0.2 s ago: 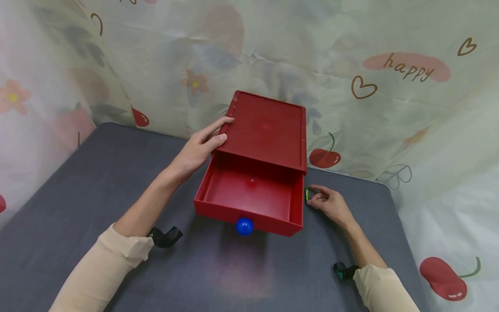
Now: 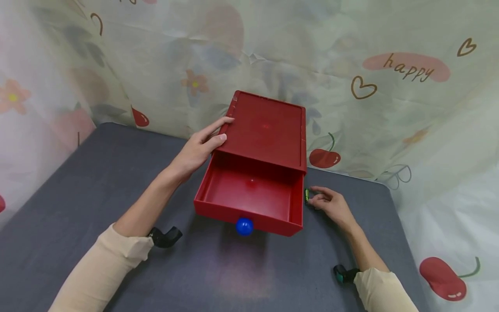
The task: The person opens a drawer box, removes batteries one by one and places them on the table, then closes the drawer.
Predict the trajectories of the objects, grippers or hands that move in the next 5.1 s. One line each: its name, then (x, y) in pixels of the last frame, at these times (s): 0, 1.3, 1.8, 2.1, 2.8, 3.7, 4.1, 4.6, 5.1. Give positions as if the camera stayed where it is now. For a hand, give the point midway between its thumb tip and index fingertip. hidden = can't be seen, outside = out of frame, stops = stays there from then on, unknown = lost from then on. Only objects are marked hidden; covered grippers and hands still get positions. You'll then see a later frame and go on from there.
right hand: (309, 193) (319, 202) (319, 208) (317, 213) (307, 230) (274, 242) (263, 235) (244, 232) (239, 227)

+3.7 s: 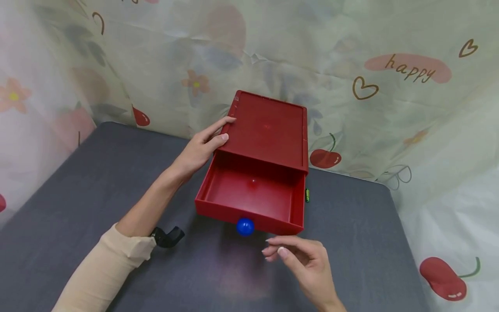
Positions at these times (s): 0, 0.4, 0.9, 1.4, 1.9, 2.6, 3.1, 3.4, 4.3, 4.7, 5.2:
red drawer with blue knob: (251, 198) (251, 198) (251, 198) (251, 197) (253, 190) (257, 182) (258, 176) (259, 175) (259, 170) stops
right hand: (276, 242) (265, 235) (246, 232) (240, 227) (244, 217) (249, 202) (250, 192) (250, 188) (251, 179) (254, 181) (258, 192)

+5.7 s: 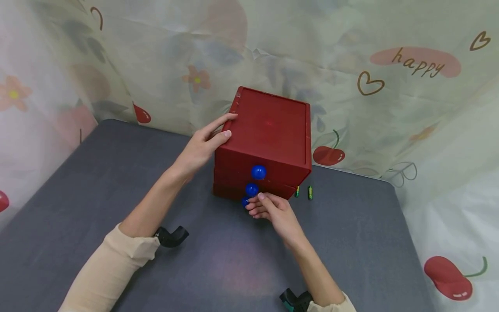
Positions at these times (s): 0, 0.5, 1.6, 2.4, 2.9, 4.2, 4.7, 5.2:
red drawer with blue knob: (255, 184) (255, 184) (254, 188) (254, 194) (252, 199) (250, 206) stops
right hand: (254, 197) (249, 191) (246, 198) (245, 212) (244, 221) (240, 235) (238, 240) (237, 240)

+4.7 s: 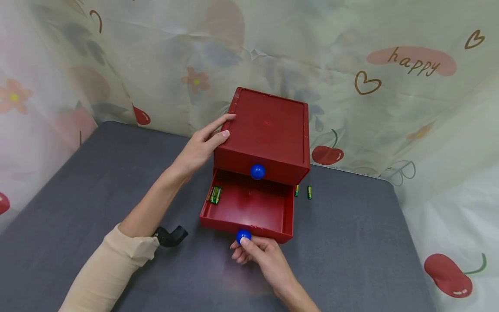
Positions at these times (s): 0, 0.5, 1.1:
right hand: (238, 239) (237, 240) (235, 254)

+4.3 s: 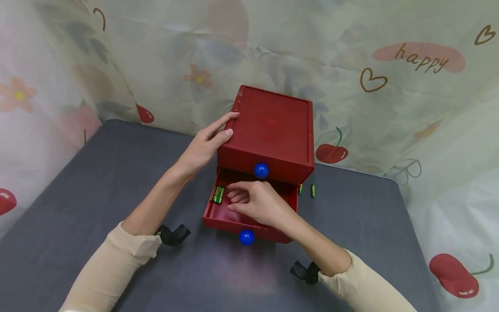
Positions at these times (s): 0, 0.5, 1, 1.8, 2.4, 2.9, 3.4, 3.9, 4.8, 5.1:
green and yellow battery: (221, 195) (221, 195) (221, 195) (222, 195) (226, 197) (232, 200) (243, 206) (263, 207) (292, 205) (298, 205)
right hand: (229, 197) (226, 194) (224, 195) (223, 195) (227, 197) (233, 201) (244, 207) (263, 209) (291, 206) (297, 205)

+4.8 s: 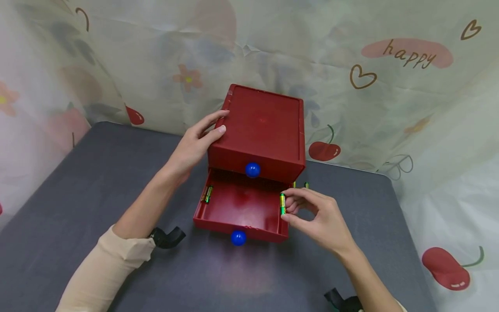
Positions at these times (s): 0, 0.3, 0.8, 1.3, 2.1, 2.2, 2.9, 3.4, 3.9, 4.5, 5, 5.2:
green and yellow battery: (283, 205) (289, 204) (293, 205) (295, 204) (299, 203) (299, 203) (297, 203) stops
right hand: (282, 206) (288, 205) (292, 205) (294, 204) (297, 203) (297, 203) (295, 202) (294, 203) (292, 203) (293, 203) (298, 200) (299, 198)

